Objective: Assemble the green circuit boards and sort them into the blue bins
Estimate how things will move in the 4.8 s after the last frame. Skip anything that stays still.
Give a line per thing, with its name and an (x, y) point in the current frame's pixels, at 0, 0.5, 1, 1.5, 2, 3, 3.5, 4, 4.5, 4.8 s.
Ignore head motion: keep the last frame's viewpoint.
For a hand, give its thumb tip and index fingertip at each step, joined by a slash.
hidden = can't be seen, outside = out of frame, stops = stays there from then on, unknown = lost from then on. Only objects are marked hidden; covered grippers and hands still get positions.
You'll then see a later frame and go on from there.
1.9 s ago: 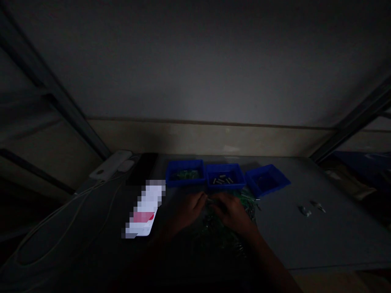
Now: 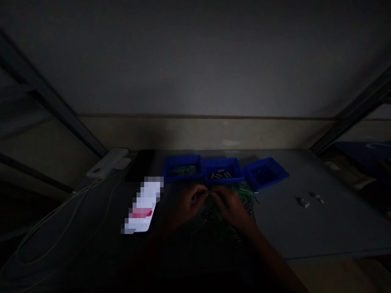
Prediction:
left hand: (206, 195)/(208, 194) (206, 197)/(208, 193) (205, 196)/(207, 192) (204, 195)/(207, 195) (204, 194)/(207, 194) (205, 196)/(208, 194) (206, 196)/(209, 190) (204, 194)/(207, 194) (203, 209)/(208, 207) (203, 209)/(206, 208)
right hand: (213, 196)/(210, 195) (213, 195)/(209, 197) (213, 196)/(210, 196) (211, 198)/(208, 196) (210, 199)/(208, 194) (212, 196)/(210, 194) (213, 196)/(212, 196) (221, 186)/(222, 186) (234, 177)/(238, 176) (235, 177)/(236, 177)

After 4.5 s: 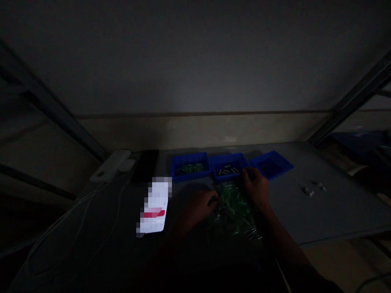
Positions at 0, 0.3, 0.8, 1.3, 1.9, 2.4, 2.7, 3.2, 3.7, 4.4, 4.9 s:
small green circuit board: hidden (217, 199) (211, 186) (209, 184) (214, 183) (213, 186) (211, 186) (229, 171) (223, 173) (225, 175) (228, 173)
left hand: (215, 204)/(219, 202) (215, 204)/(218, 203) (208, 183)/(209, 189) (204, 176)/(206, 186) (207, 177)/(210, 186) unknown
right hand: (243, 171)/(245, 170) (243, 171)/(243, 171) (241, 168)/(244, 173) (213, 191)/(211, 185) (221, 185)/(217, 185) (217, 192)/(210, 190) (216, 190)/(210, 189) (232, 170)/(226, 170) (227, 177)/(222, 174) (227, 180)/(224, 172) (230, 176)/(225, 176)

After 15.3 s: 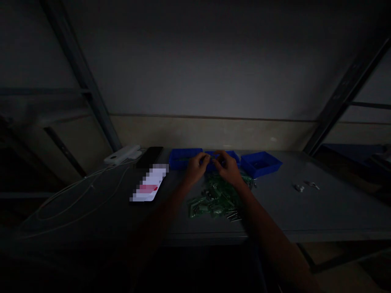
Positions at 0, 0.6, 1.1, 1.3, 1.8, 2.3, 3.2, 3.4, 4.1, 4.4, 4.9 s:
left hand: (210, 156)/(211, 158) (209, 156)/(210, 157) (211, 158)/(212, 156) (210, 158)/(212, 159) (211, 158)/(211, 155) (208, 155)/(209, 162) (210, 157)/(211, 158) (208, 155)/(209, 160) (209, 155)/(209, 160) (212, 159)/(212, 167) (213, 173)/(217, 172)
right hand: (214, 160)/(213, 156) (214, 159)/(213, 156) (215, 158)/(213, 159) (213, 160)/(212, 156) (214, 158)/(213, 159) (214, 161)/(213, 158) (215, 158)/(214, 161) (213, 160)/(213, 157) (213, 160)/(212, 157) (218, 156)/(216, 159) (226, 154)/(225, 159)

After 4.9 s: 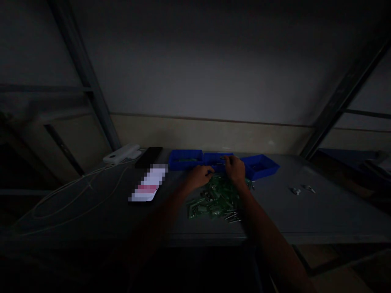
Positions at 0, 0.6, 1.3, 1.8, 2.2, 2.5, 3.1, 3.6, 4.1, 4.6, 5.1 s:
green circuit board with silver parts: hidden hidden (218, 176) (217, 171) (217, 161) (219, 159) (218, 159) (216, 160) (216, 157) (211, 163) (212, 156)
left hand: (212, 175)/(216, 173) (218, 180)/(216, 174) (221, 184)/(218, 176) (216, 170)/(215, 177) (211, 160)/(215, 161) (217, 163)/(220, 162) (217, 164)/(214, 156) (214, 162)/(214, 162) (214, 162)/(215, 159) (207, 167)/(213, 161) (203, 154)/(205, 152)
right hand: (226, 156)/(225, 161) (230, 156)/(230, 162) (231, 158)/(232, 159) (231, 156)/(229, 158) (227, 150)/(221, 157) (223, 157)/(226, 150) (218, 163)/(221, 162) (219, 159)/(219, 162) (219, 156)/(221, 159) (220, 154)/(217, 164) (215, 160)/(220, 153)

